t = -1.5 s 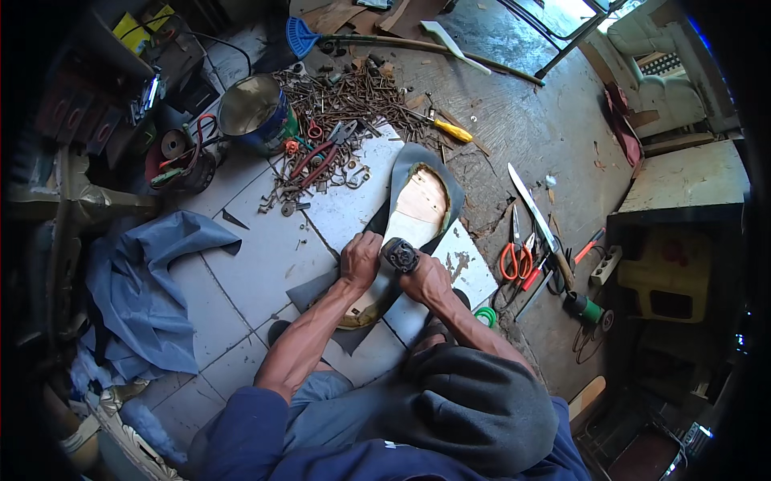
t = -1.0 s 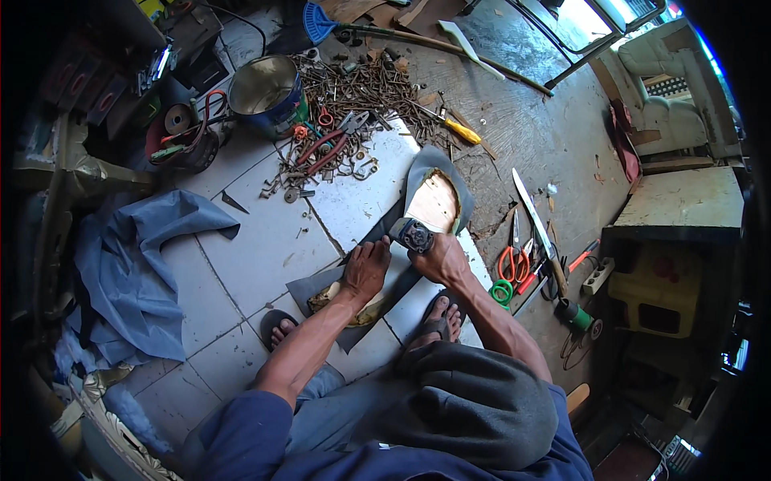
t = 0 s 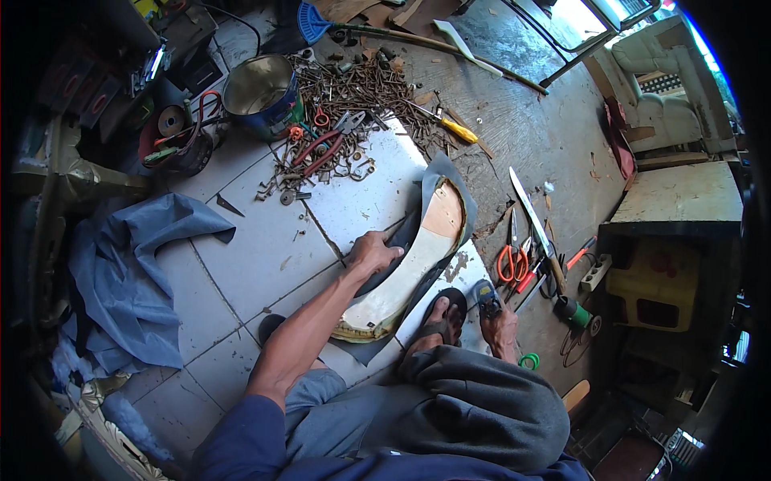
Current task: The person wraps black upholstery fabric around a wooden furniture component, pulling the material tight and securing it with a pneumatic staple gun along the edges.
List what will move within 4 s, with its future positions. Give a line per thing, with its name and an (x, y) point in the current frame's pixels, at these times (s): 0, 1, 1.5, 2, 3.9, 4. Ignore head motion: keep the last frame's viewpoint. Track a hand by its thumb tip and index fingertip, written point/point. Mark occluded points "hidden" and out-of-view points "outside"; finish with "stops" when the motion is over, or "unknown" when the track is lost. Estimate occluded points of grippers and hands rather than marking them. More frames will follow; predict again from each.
wooden panel wrapped in black upholstery fabric: (410, 262) (401, 197) (422, 237) (352, 331) (387, 403) (387, 404)
blue pneumatic staple gun: (487, 298) (536, 357) (619, 474) stops
left hand: (404, 255)/(387, 248) (398, 163)/(411, 183) (469, 267)/(468, 298) (438, 203)/(444, 112) (429, 257)/(471, 237) (433, 255)/(475, 235)
right hand: (483, 310)/(491, 298) (481, 259)/(486, 192) unknown

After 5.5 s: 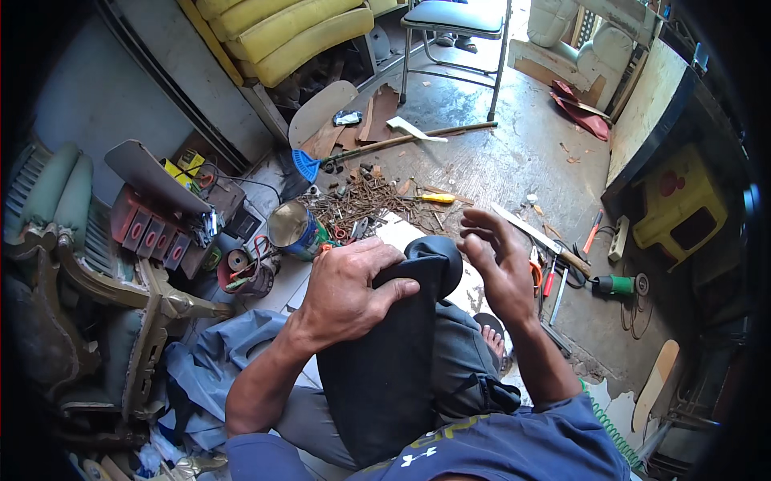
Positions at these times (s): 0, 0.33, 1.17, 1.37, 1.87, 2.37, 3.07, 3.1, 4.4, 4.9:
wooden panel wrapped in black upholstery fabric: (383, 355) (383, 350) (372, 348) (354, 354) (380, 237) (366, 305) (367, 307) (368, 305) (384, 353) (394, 360)
blue pneumatic staple gun: (528, 346) (528, 346) (528, 346) (528, 346) (532, 342) (548, 325) (536, 316) (538, 318) (512, 392) (512, 392)
left hand: (414, 289)/(398, 264) (409, 288)/(393, 262) (396, 298)/(385, 268) (352, 305)/(347, 290) (447, 276)/(453, 230) (443, 341)/(442, 322) (435, 335)/(437, 321) (432, 332)/(435, 317) (335, 312)/(318, 236) (305, 300)/(309, 290)
right hand: (462, 241)/(463, 216) (443, 279)/(425, 278) (401, 236)/(374, 246) (435, 243)/(426, 257) (542, 356)/(549, 337) (539, 350)/(538, 338) (537, 338)/(532, 333) (536, 340)/(534, 332) (366, 305)/(351, 255) (402, 309)/(387, 292)

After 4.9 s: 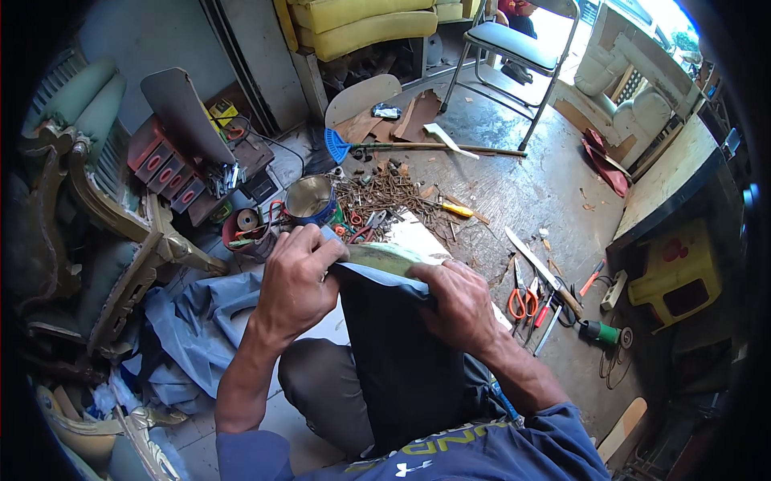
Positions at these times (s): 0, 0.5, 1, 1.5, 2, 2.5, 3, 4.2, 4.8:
wooden panel wrapped in black upholstery fabric: (404, 349) (404, 350) (404, 362) (403, 372) (404, 376) (403, 355) (397, 369) (398, 342) (367, 310)
left hand: (326, 271)/(335, 262) (324, 288)/(317, 283) (372, 302)/(372, 253) (363, 315)/(359, 275) (347, 310)/(351, 283) (353, 274)/(350, 271) (342, 280)/(350, 285) (393, 292)/(383, 281) (287, 243)/(277, 231)
right hand: (420, 302)/(414, 281) (417, 306)/(402, 281) (418, 310)/(401, 275) (415, 323)/(411, 286) (423, 308)/(417, 277) (397, 252)/(405, 257) (368, 294)/(380, 306) (385, 448)/(352, 428) (495, 237)/(506, 199)

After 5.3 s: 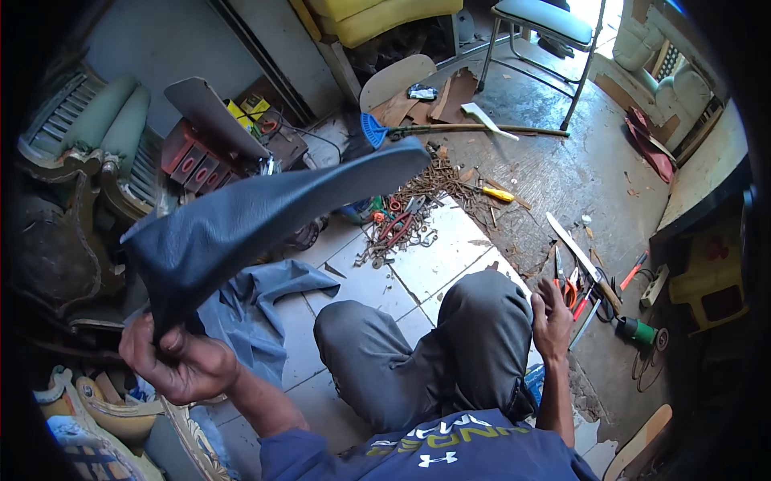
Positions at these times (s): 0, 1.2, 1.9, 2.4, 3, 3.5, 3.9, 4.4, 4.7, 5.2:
wooden panel wrapped in black upholstery fabric: (265, 216) (352, 269) (394, 272) (513, 233) (448, 325) (428, 338) (440, 325) (429, 344) stops
left hand: (156, 332)/(139, 312) (303, 302)/(273, 261) (341, 281)/(338, 185) (490, 146)/(475, 121) (403, 250)/(402, 230) (383, 278)/(382, 268) (404, 276)/(408, 215) (385, 287)/(404, 242) (391, 291)/(415, 242) (402, 290)/(414, 250)
right hand: (535, 296)/(547, 276) (431, 371)/(422, 314) (394, 321)/(384, 286) (583, 168)/(553, 150) (460, 241)/(452, 205) (452, 293)/(442, 266) (456, 278)/(438, 223) (460, 299)/(438, 245) (464, 302)/(442, 246) (456, 302)/(441, 252)

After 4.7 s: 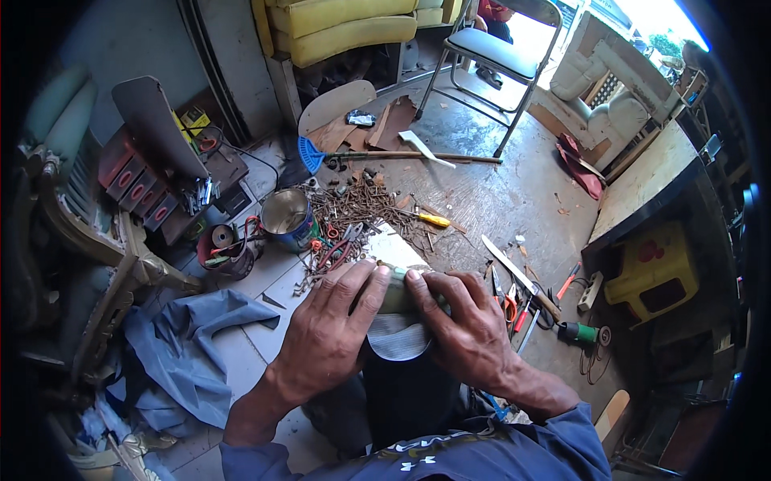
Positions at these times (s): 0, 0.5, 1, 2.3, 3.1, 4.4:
wooden panel wrapped in black upholstery fabric: (407, 367) (407, 370) (410, 378) (409, 356) (406, 363) (404, 288)
blue pneumatic staple gun: (496, 409) (496, 409) (496, 409) (496, 409) (496, 409) (535, 353)
left hand: (360, 322)/(388, 272) (373, 320)/(386, 280) (369, 321)/(387, 282) (374, 266)/(368, 266) (395, 364)/(395, 309) (452, 362)/(445, 362)
right hand: (434, 326)/(415, 275) (427, 327)/(414, 281) (424, 319)/(414, 280) (388, 262)/(418, 277) (389, 309)/(386, 313) (515, 382)/(513, 377)

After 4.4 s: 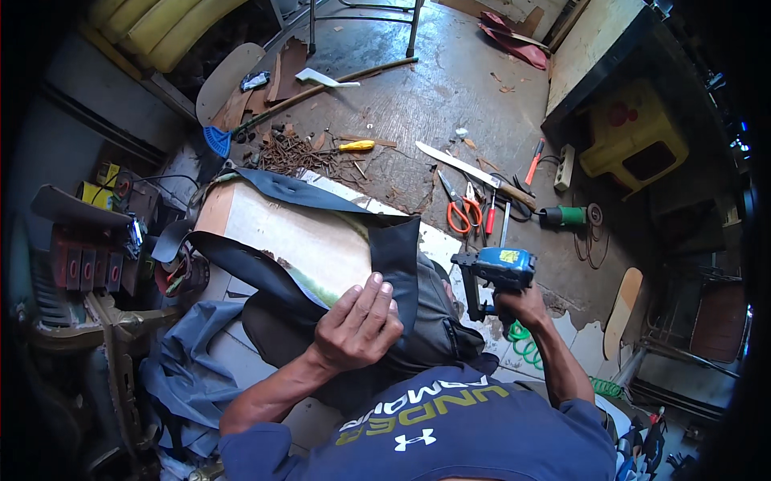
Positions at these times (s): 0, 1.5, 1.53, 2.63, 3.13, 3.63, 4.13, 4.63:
wooden panel wrapped in black upholstery fabric: (307, 247) (308, 259) (307, 260) (276, 295) (305, 319) (311, 329) (307, 340) (320, 325)
blue pneumatic staple gun: (498, 269) hidden hidden (415, 415) (415, 415) hidden hidden hidden
left hand: (391, 309)/(384, 311) (400, 311)/(374, 297) (399, 315)/(375, 304) (214, 229)/(206, 210) (271, 305)/(267, 263) (278, 274)/(262, 274) (272, 278)/(259, 281) (253, 256)/(240, 246)
right hand: (496, 298)/(494, 291) (373, 209)/(361, 180) (360, 205)/(340, 173) (277, 276)/(277, 252) (284, 308)/(294, 258) (327, 282)/(286, 245) (322, 287)/(283, 258) (301, 247)/(293, 233)

